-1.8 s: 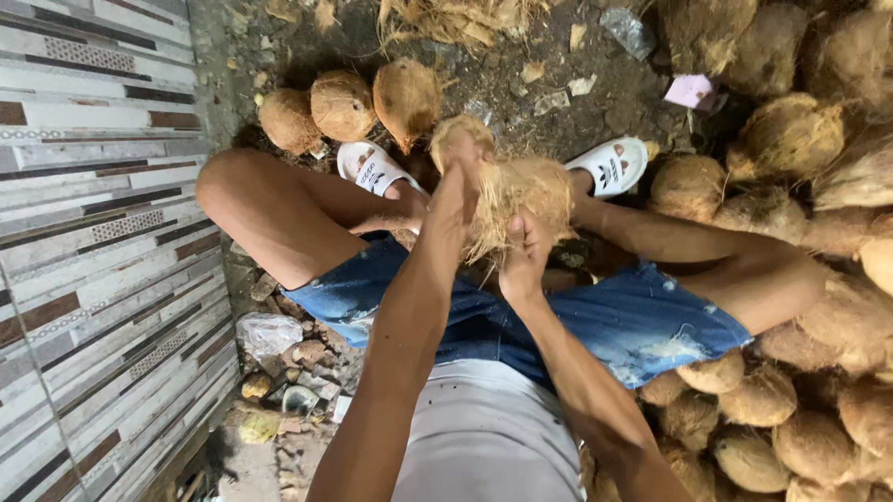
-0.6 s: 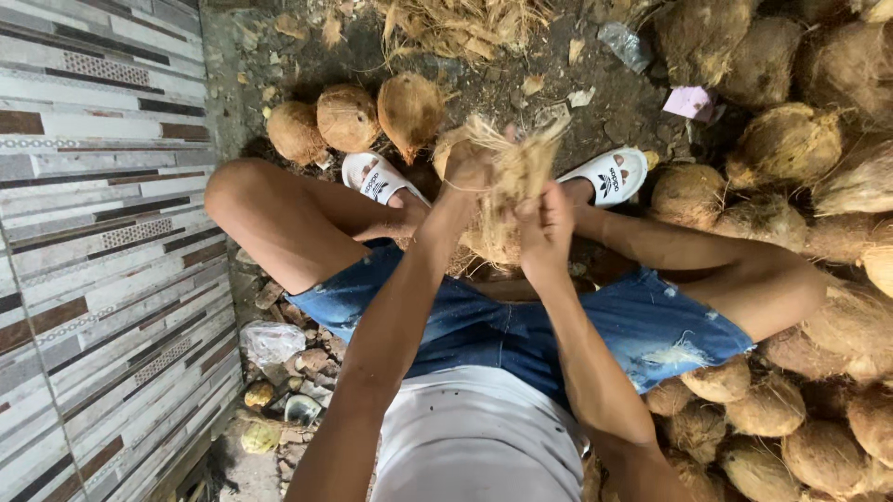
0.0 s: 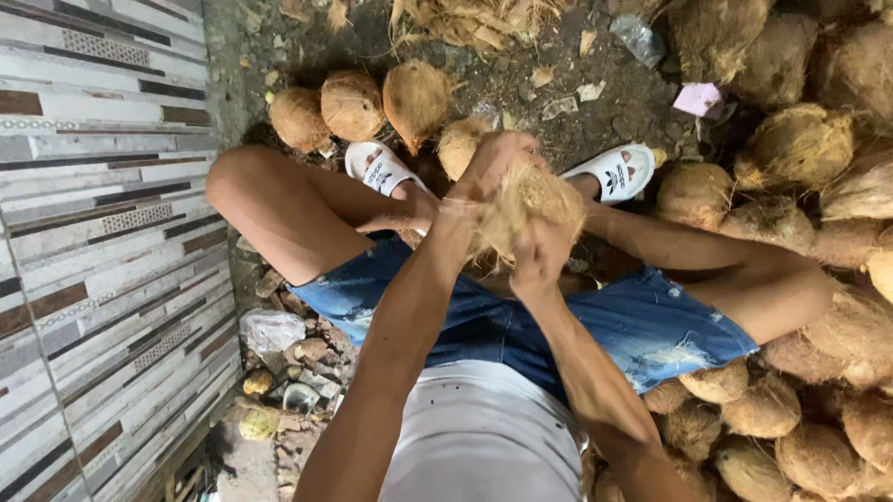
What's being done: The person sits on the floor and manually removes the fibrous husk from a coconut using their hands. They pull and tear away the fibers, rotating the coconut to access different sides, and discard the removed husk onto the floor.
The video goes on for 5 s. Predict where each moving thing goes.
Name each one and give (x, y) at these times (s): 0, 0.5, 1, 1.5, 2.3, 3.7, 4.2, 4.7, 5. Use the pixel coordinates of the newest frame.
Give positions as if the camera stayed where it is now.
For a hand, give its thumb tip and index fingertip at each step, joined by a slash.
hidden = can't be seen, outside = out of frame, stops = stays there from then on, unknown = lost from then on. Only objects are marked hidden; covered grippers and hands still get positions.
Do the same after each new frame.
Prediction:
fibrous coconut: (530, 216) (520, 223) (514, 225) (515, 208) (506, 201) (488, 185) (486, 189) (478, 189) (468, 216)
long strip of coconut husk: (519, 199) (504, 167) (582, 149) (632, 119) (656, 112) (655, 159) (593, 71) (670, 49) (808, 43)
left hand: (536, 155)/(542, 150) (516, 148)/(552, 130) (533, 159)/(514, 169) (508, 151)/(517, 153) (520, 156)/(544, 156) (443, 166)/(475, 166) (428, 159)/(466, 156) (449, 144)/(477, 163) (440, 151)/(467, 171)
right hand: (529, 232)/(523, 266) (505, 227)/(515, 199) (593, 196)/(555, 191) (617, 199)/(598, 149) (662, 148)/(623, 165) (627, 160)/(602, 189) (592, 162)/(576, 182) (620, 141)/(603, 143) (736, 139)/(706, 122)

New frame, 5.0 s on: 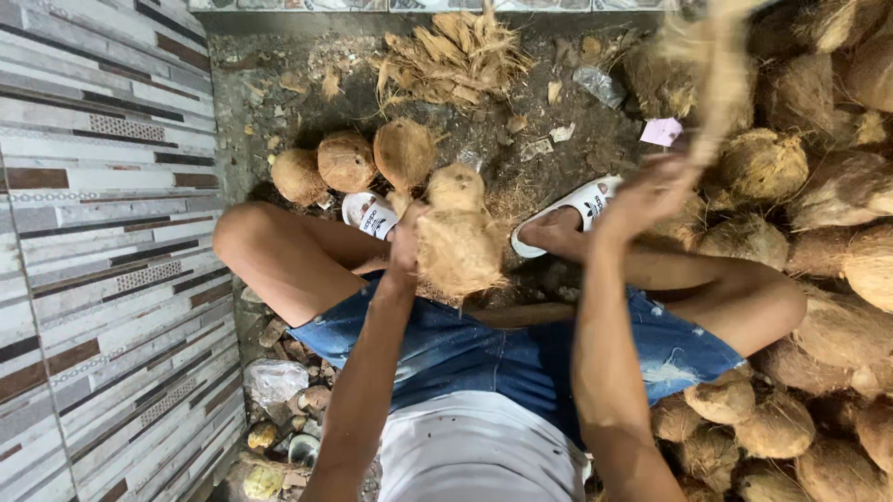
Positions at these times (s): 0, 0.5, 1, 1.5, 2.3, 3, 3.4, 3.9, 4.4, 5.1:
fibrous coconut: (456, 252) (442, 250) (453, 244) (455, 233) (468, 242) (504, 251) (484, 253) (494, 275) (490, 271) (496, 278)
long strip of coconut husk: (720, 84) (528, 114) (481, 24) (440, 42) stops
left hand: (426, 195)/(452, 212) (415, 208)/(416, 222) (428, 247)/(429, 216) (432, 207)/(434, 213) (452, 198)/(423, 209) (439, 203)/(453, 202) (454, 224)/(479, 232) (483, 241)/(481, 236) (470, 238)/(472, 234) (479, 243)/(475, 237)
right hand: (679, 166)/(653, 153) (569, 156)/(558, 167) (522, 83)/(515, 46) (481, 78)/(457, 29) (488, 130)/(484, 99) (528, 267)/(535, 225) (504, 311)/(526, 219) (511, 234)/(513, 217) (513, 229)/(513, 205) (508, 230)/(515, 220)

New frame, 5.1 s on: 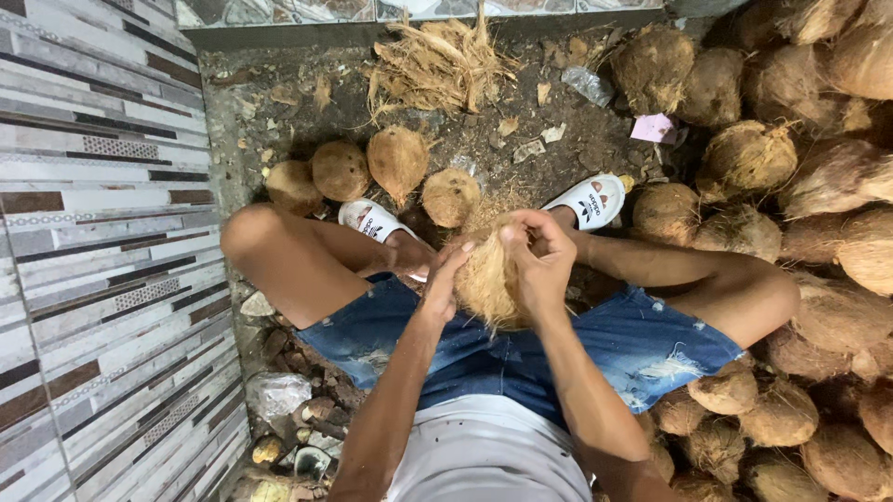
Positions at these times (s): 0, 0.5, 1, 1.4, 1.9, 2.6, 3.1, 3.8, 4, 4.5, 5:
fibrous coconut: (493, 280) (490, 284) (489, 282) (490, 284) (486, 275) (491, 267) (497, 245) (492, 249) (492, 244) (490, 222) (483, 244)
left hand: (474, 247)/(470, 240) (478, 251)/(476, 243) (473, 253)/(474, 247) (478, 250)/(479, 247) (467, 250)/(471, 246) (473, 246)/(475, 230) (489, 239)/(491, 234) (463, 214)/(477, 213) (467, 210)/(480, 207) (447, 185)/(459, 192) (472, 212)/(483, 209)
right hand: (502, 232)/(509, 223) (510, 238)/(503, 231) (516, 225)/(515, 228) (516, 232)/(515, 232) (522, 222)/(513, 229) (521, 221)/(512, 238) (497, 238)/(489, 242) (500, 244)/(489, 254) (519, 239)/(495, 256) (528, 272)/(511, 257) (484, 237)/(482, 229)

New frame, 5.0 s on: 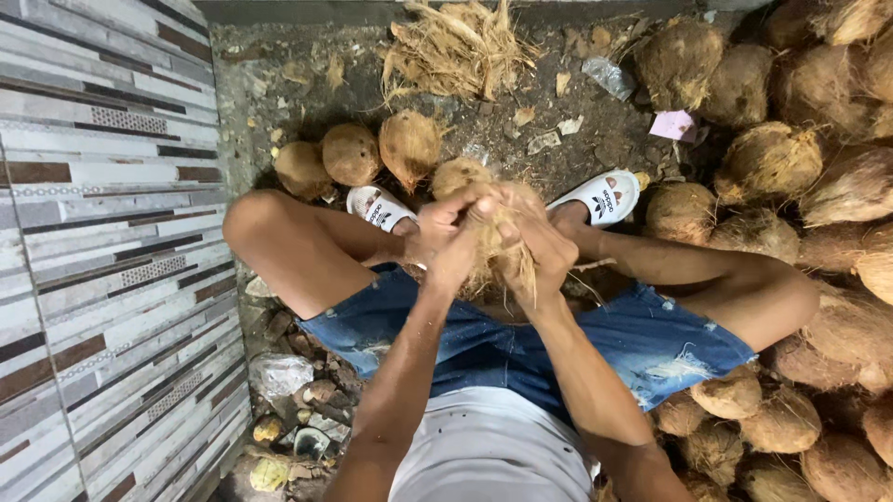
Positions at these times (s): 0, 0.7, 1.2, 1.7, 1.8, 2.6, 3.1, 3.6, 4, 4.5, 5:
fibrous coconut: (500, 237) (508, 254) (513, 279) (515, 291) (520, 287) (481, 254) (455, 228) (458, 222) (463, 218) (463, 223) (468, 205)
small tuft of coconut husk: (522, 262) (568, 200) (550, 215) (571, 235) (610, 214) (528, 245) (604, 159) (520, 63) hidden hidden hidden
left hand: (490, 203)/(502, 201) (517, 288)/(497, 204) (508, 282)/(497, 222) (501, 299)/(518, 241) (508, 300)/(527, 243) (489, 256)/(472, 205) (449, 235)/(419, 202) (463, 220)/(444, 203) (464, 212)/(445, 202) (463, 216)/(447, 203) (481, 200)/(447, 173)
right hand: (501, 229)/(499, 221) (561, 210)/(556, 228) (540, 226)/(550, 242) (579, 224)/(589, 239) (619, 184)/(605, 217) (515, 249)/(530, 262) (594, 172)/(581, 167) (505, 75)/(513, 73) (453, 36)/outside (441, 57)/(472, 6) (503, 175)/(492, 154)

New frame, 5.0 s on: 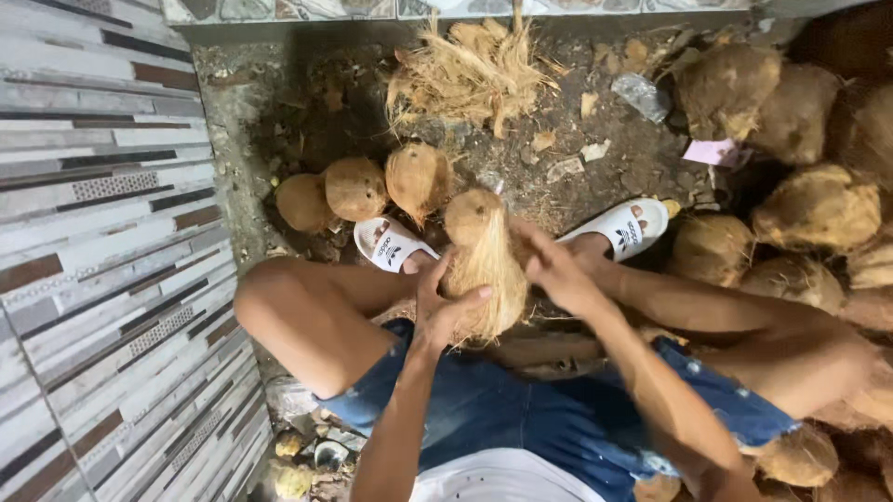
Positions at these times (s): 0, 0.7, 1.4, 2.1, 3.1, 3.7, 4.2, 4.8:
fibrous coconut: (484, 290) (525, 380) (510, 369) (502, 358) (511, 377) (519, 377) (527, 378) (526, 384)
left hand: (499, 294)/(460, 244) (448, 329)/(503, 302) (473, 347)/(483, 315) (471, 344)/(470, 302) (477, 346)/(491, 320) (480, 336)/(509, 321) (489, 332)/(515, 323) (497, 354)/(506, 311)
right hand: (523, 262)/(509, 224) (563, 412)/(534, 314) (574, 359)/(587, 339) (588, 337)/(599, 332) (645, 375)/(612, 426) (621, 366)/(591, 404) (669, 357)/(627, 401) (641, 366)/(604, 412)

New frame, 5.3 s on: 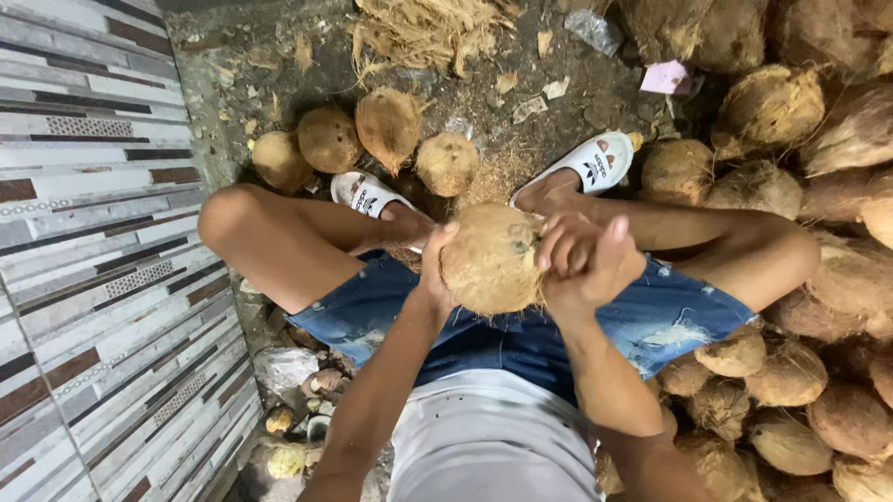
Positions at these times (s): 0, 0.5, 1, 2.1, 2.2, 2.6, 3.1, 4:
fibrous coconut: (491, 259) (499, 253) (497, 239) (496, 252) (499, 253) (503, 256) (501, 250) (501, 225)
left hand: (462, 224)/(490, 220) (458, 232)/(484, 222) (496, 267)/(464, 176) (477, 253)/(492, 211) (448, 281)/(479, 221) (487, 221)/(490, 215) (460, 267)/(483, 211) (491, 222)/(478, 176)
right hand: (634, 229)/(580, 285) (600, 189)/(576, 229) (636, 192)/(585, 259) (575, 226)/(546, 279) (592, 215)/(560, 280) (614, 186)/(587, 255) (516, 211)/(524, 253) (497, 229)/(506, 259)

